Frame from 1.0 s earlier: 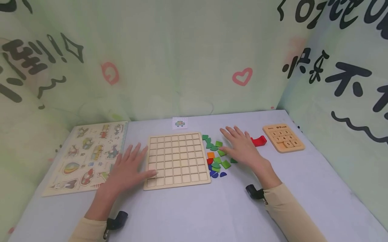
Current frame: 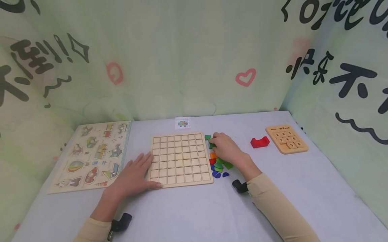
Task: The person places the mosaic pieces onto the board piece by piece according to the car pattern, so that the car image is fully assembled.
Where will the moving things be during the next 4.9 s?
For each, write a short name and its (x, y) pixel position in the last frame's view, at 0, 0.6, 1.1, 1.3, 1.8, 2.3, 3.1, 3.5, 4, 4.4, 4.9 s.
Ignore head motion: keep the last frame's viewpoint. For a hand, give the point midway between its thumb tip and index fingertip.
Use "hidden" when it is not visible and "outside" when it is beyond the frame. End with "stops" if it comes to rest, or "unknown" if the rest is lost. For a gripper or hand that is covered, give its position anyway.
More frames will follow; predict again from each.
green quarter-circle tile: (212, 146) (207, 145) (190, 145) (184, 146) (172, 149) stops
light green square tile: (222, 144) (222, 144) (222, 144) (222, 144) (222, 144) (222, 144) (222, 144) (222, 144) (221, 144) (221, 144) (200, 143)
right hand: (215, 144) (213, 145) (195, 144) (190, 145) (178, 145) (176, 146) (189, 144) (213, 141) (226, 143) (225, 142) (206, 142)

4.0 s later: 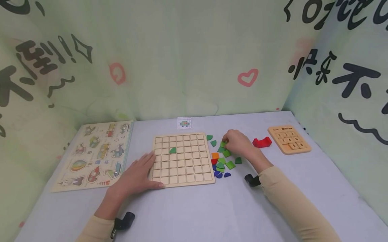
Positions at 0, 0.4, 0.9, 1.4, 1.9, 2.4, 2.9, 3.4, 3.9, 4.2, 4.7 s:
light green square tile: (223, 145) (222, 144) (202, 143) (181, 148) stops
green quarter-circle tile: (209, 137) (209, 137) (209, 137) (209, 137) (209, 137) (209, 136) (206, 138) (187, 146) stops
right hand: (228, 143) (227, 142) (207, 142) (187, 144) (190, 145) (213, 135) (210, 136) (192, 144) (191, 146) (196, 147) (218, 141)

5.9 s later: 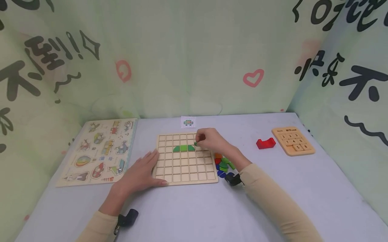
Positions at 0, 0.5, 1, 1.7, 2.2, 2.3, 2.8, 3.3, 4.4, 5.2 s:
green quarter-circle tile: (196, 144) (170, 151) (169, 156) stops
light green square tile: (226, 160) (226, 160) (226, 160) (226, 160) (226, 160) (226, 160) (225, 160) (206, 152) (176, 155) (176, 155)
right hand: (201, 142) (177, 150) (175, 154) (198, 150) (219, 148) (222, 150) (230, 161) (212, 150) (191, 154) (222, 152)

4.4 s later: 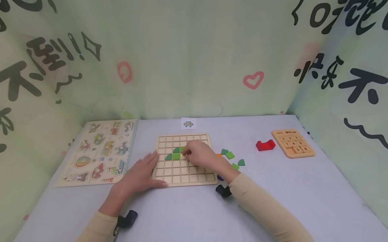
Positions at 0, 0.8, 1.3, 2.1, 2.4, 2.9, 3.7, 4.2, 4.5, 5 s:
orange square tile: hidden (217, 156) (215, 151) (184, 155) stops
red quarter-circle tile: (217, 162) (217, 162) (217, 162) (217, 162) (217, 162) (217, 162) (214, 154) (196, 154) (191, 154) (190, 156)
right hand: (191, 155) (222, 153) (220, 151) (190, 152) (192, 156) (215, 156) (216, 157) (201, 151) (195, 151) (199, 157)

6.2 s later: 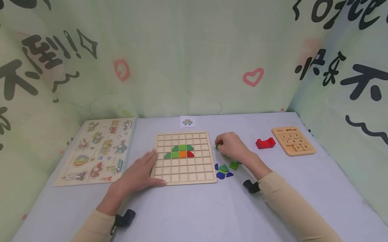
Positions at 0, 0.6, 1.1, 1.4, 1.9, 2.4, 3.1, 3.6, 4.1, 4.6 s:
green quarter-circle tile: (218, 147) (198, 152) stops
green quarter-circle tile: (241, 161) (241, 161) (241, 161) (241, 161) (241, 161) (241, 161) (241, 161) (227, 152) (186, 160) (168, 162)
right hand: (221, 145) (203, 149) (206, 154) (218, 148) (232, 152) (238, 153) (244, 160) (227, 151) (188, 158) (173, 159)

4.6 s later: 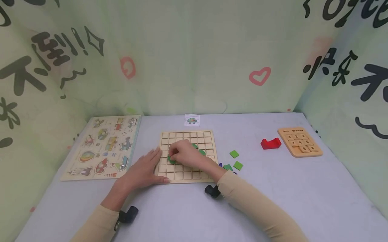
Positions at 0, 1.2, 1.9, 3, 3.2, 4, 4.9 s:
light green square tile: (235, 154) (235, 154) (235, 154) (234, 153) (235, 152) (218, 152) (178, 160)
right hand: (177, 158) (179, 158) (185, 157) (234, 153) (235, 155) (222, 152) (187, 160)

